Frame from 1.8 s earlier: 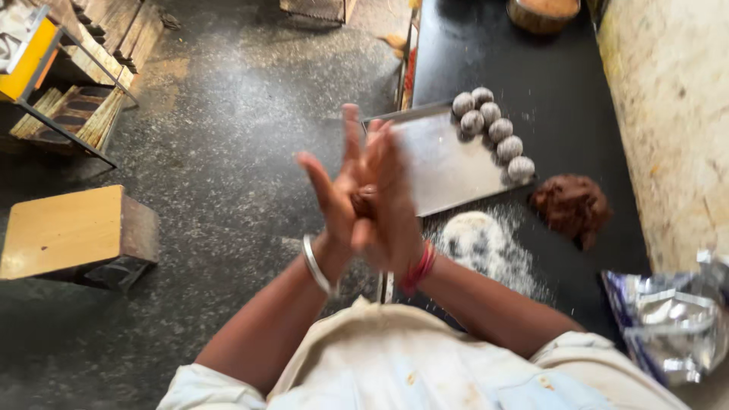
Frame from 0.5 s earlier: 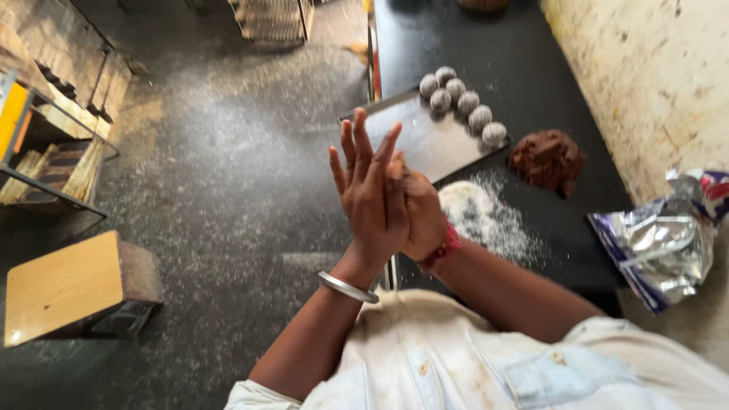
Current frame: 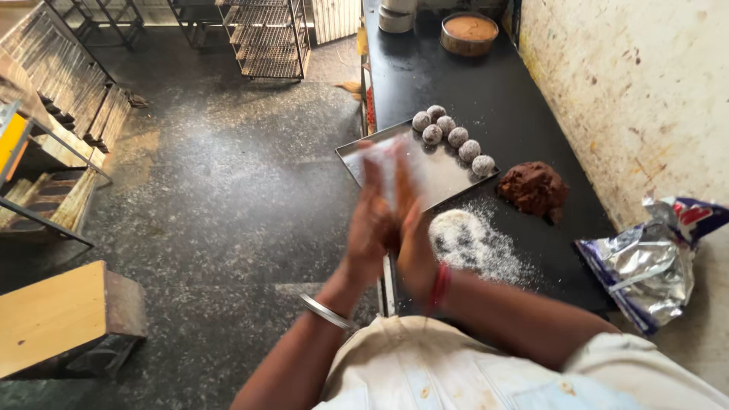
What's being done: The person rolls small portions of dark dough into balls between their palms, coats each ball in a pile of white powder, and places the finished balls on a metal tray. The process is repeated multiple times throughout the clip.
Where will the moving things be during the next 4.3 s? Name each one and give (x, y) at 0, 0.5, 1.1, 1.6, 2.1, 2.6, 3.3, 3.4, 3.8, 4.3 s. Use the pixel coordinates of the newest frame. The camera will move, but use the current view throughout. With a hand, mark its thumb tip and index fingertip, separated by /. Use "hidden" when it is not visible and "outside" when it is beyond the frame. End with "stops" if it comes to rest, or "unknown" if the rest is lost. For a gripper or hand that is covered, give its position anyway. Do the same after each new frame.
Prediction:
small dough ball: (391, 233) (383, 228) (386, 194) (391, 224) (488, 229) (451, 250) (451, 229) (471, 220) (427, 205) (448, 216)
left hand: (371, 189)/(366, 141) (345, 213)/(356, 143) (306, 185)/(345, 116) (320, 187)/(365, 129) (260, 228)/(272, 172) (296, 213)/(290, 187) (301, 218)/(294, 198) (295, 220)/(289, 201) (291, 225)/(286, 210) (257, 241)/(258, 230)
right hand: (421, 183)/(431, 131) (412, 213)/(413, 154) (416, 185)/(415, 136) (427, 197)/(399, 157) (523, 203)/(492, 215) (433, 285)/(432, 257) (453, 235)/(447, 241) (477, 207)/(473, 205) (417, 233)/(416, 219) (437, 234)/(435, 228)

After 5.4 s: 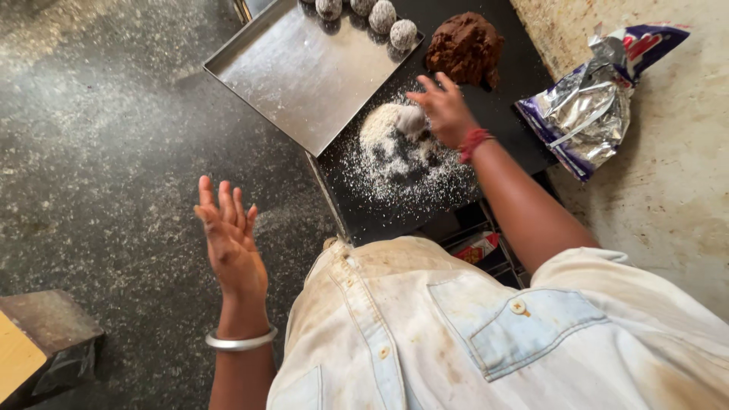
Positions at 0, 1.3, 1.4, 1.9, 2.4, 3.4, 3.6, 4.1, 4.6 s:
small dough ball: (412, 120) (435, 179) (436, 167) (440, 118) (407, 145) (403, 143) (400, 145) (393, 148) (352, 47)
left hand: (199, 213)/(203, 182) (174, 300)/(185, 273) (176, 274)/(187, 248) (161, 269)/(175, 240) (177, 258)/(189, 230) (186, 248)/(219, 218) (192, 222)/(220, 193) (175, 243)/(203, 214) (182, 210)/(207, 199)
right hand: (413, 112)/(408, 93) (423, 183)/(419, 158) (393, 204)/(381, 172) (476, 111)/(454, 117) (395, 161)/(404, 126) (396, 170)/(410, 129) (381, 182)/(390, 135) (388, 170)/(387, 138) (349, 52)/(350, 15)

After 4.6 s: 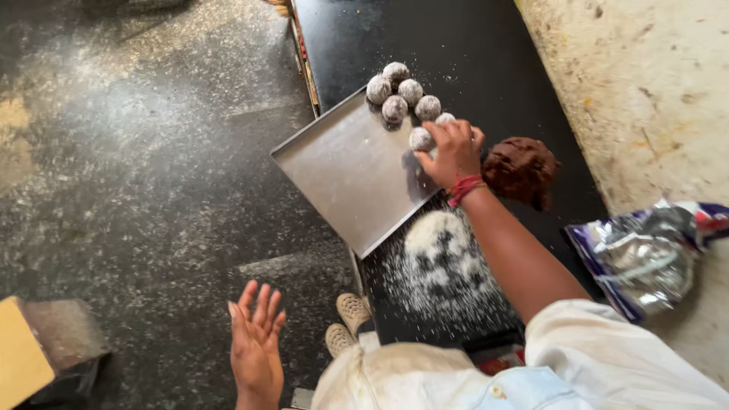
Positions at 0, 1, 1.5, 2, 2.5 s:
small dough ball: (421, 140) (429, 121) stops
large lump of dark dough: (521, 170) (521, 170) (548, 185) (543, 194) (586, 182)
left hand: (233, 304)/(255, 283) (381, 263)/(380, 228) (230, 336)/(212, 322) (304, 313)/(289, 307) (312, 315)/(300, 289)
right hand: (419, 153)/(429, 121) (537, 146)/(535, 149) (536, 176)/(564, 166) (506, 192)/(526, 180) (588, 159)/(590, 160)

